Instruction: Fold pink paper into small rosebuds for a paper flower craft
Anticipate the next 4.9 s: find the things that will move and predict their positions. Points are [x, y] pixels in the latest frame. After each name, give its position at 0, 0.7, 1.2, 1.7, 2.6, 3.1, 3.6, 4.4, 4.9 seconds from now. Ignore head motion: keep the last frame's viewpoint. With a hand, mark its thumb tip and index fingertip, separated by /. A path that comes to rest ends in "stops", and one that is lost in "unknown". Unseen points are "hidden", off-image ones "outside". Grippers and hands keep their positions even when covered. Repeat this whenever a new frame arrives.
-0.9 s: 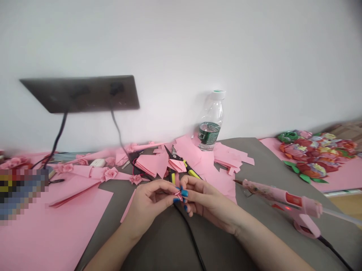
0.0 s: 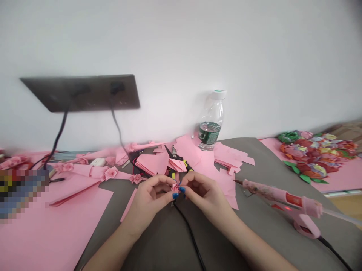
small pink paper rosebud: [176, 189] [179, 196] [176, 187] [175, 187] [177, 188] [176, 185] [177, 187] [176, 192] [175, 197]
left hand: [178, 191]/[177, 186] [181, 198]/[181, 194] [176, 186]/[179, 184] [176, 188]/[174, 183] [178, 188]/[175, 185] [175, 182]/[173, 182] [179, 190]/[177, 183] [178, 187]/[182, 187] [178, 188]/[180, 205]
right hand: [177, 187]/[182, 190] [180, 191]/[186, 188] [188, 173]/[190, 181] [180, 184]/[182, 189] [181, 180]/[182, 184] [180, 183]/[178, 181] [184, 185]/[184, 190] [184, 189]/[182, 198] [181, 195]/[178, 202]

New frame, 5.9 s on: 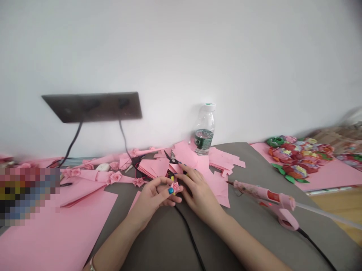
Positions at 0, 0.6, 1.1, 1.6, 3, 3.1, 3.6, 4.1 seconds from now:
small pink paper rosebud: [175, 187] [132, 170] [131, 194] stops
pink paper square: [162, 167] [162, 167] [162, 167] [162, 167] [161, 165] [162, 166] [177, 184] [176, 193]
left hand: [176, 186]/[174, 185] [130, 165]/[134, 171] [132, 173]/[136, 176] [150, 181]/[157, 181] [161, 187]/[167, 179] [161, 185]/[167, 177] [161, 188]/[174, 193] [163, 188]/[174, 186]
right hand: [183, 184]/[174, 178] [184, 184]/[175, 181] [187, 183]/[177, 171] [188, 178]/[182, 167] [189, 182]/[182, 183] [192, 183]/[185, 189] [188, 178]/[179, 182] [183, 180]/[179, 184]

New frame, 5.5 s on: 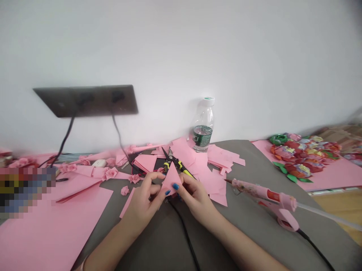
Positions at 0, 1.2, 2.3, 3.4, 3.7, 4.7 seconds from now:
pink paper square: [172, 181] [171, 192] [168, 192] stops
left hand: [165, 187]/[164, 180] [162, 184]/[164, 180] [167, 185]/[162, 198] [172, 191]/[173, 189] [172, 190]/[172, 189] [180, 195]/[172, 213]
right hand: [174, 181]/[182, 194] [184, 179]/[181, 191] [168, 190]/[183, 202] [172, 185]/[176, 190] [173, 183]/[177, 192] [174, 182]/[180, 197]

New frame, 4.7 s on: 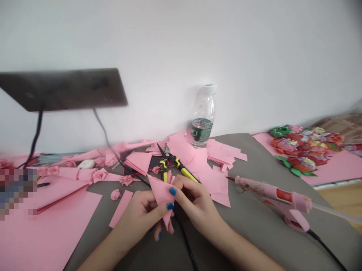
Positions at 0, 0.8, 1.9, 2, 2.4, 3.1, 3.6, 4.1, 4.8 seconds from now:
pink paper square: [163, 197] [181, 175] [165, 201] [165, 202] [164, 203] [162, 208] [166, 204] [167, 197] [166, 190]
left hand: [178, 201]/[169, 222] [185, 221]/[173, 231] [167, 193]/[160, 228] [165, 194]/[160, 228] [165, 196]/[156, 223] [150, 183]/[141, 206] [151, 182]/[145, 206] [139, 177]/[140, 200] [165, 193]/[164, 205]
right hand: [170, 186]/[177, 203] [188, 168]/[192, 185] [171, 188]/[180, 205] [171, 188]/[180, 206] [168, 192]/[174, 212] [164, 197]/[179, 215] [168, 193]/[181, 212] [170, 188]/[185, 207] [169, 184]/[172, 195]

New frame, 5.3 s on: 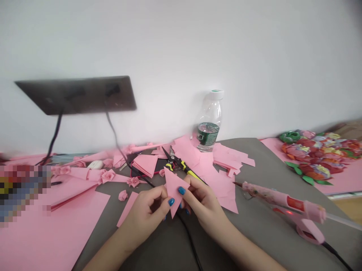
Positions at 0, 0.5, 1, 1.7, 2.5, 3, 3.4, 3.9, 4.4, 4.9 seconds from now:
pink paper square: [174, 189] [176, 185] [169, 202] [172, 191] [172, 196] [176, 200] [176, 193] [176, 196] [174, 202] [170, 212]
left hand: [172, 196]/[166, 212] [171, 194]/[163, 206] [173, 200]/[171, 206] [165, 184]/[166, 190] [166, 189]/[165, 191] [163, 189]/[171, 190] [172, 193]/[173, 197] [174, 195]/[176, 201] [173, 196]/[173, 206] [170, 192]/[168, 209]
right hand: [178, 186]/[183, 198] [181, 182]/[186, 196] [164, 217]/[185, 224] [181, 181]/[181, 186] [178, 185]/[176, 193] [183, 185]/[178, 195] [181, 183]/[178, 190] [177, 183]/[179, 196] [175, 187]/[179, 199] [172, 191]/[179, 202]

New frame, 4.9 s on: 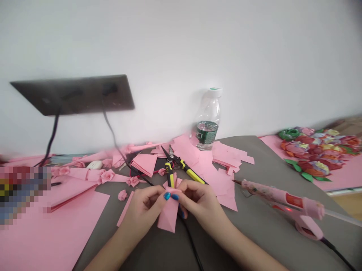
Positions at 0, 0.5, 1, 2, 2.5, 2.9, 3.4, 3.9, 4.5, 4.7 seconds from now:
pink paper square: [169, 211] [168, 210] [165, 215] [174, 223] [195, 187] [172, 198] [176, 201] [170, 191] [177, 198] [174, 193]
left hand: [169, 191]/[167, 208] [167, 190]/[163, 209] [165, 191]/[159, 210] [169, 203]/[157, 216] [165, 195]/[153, 213] [167, 191]/[161, 207] [176, 206]/[177, 201] [164, 186]/[169, 189] [171, 192]/[170, 193] [170, 189]/[168, 194]
right hand: [171, 190]/[179, 201] [172, 192]/[176, 203] [171, 194]/[180, 208] [176, 190]/[183, 206] [200, 171]/[202, 187] [170, 195]/[173, 202] [166, 207]/[184, 216] [177, 185]/[178, 193] [185, 182]/[179, 195] [181, 183]/[177, 184]

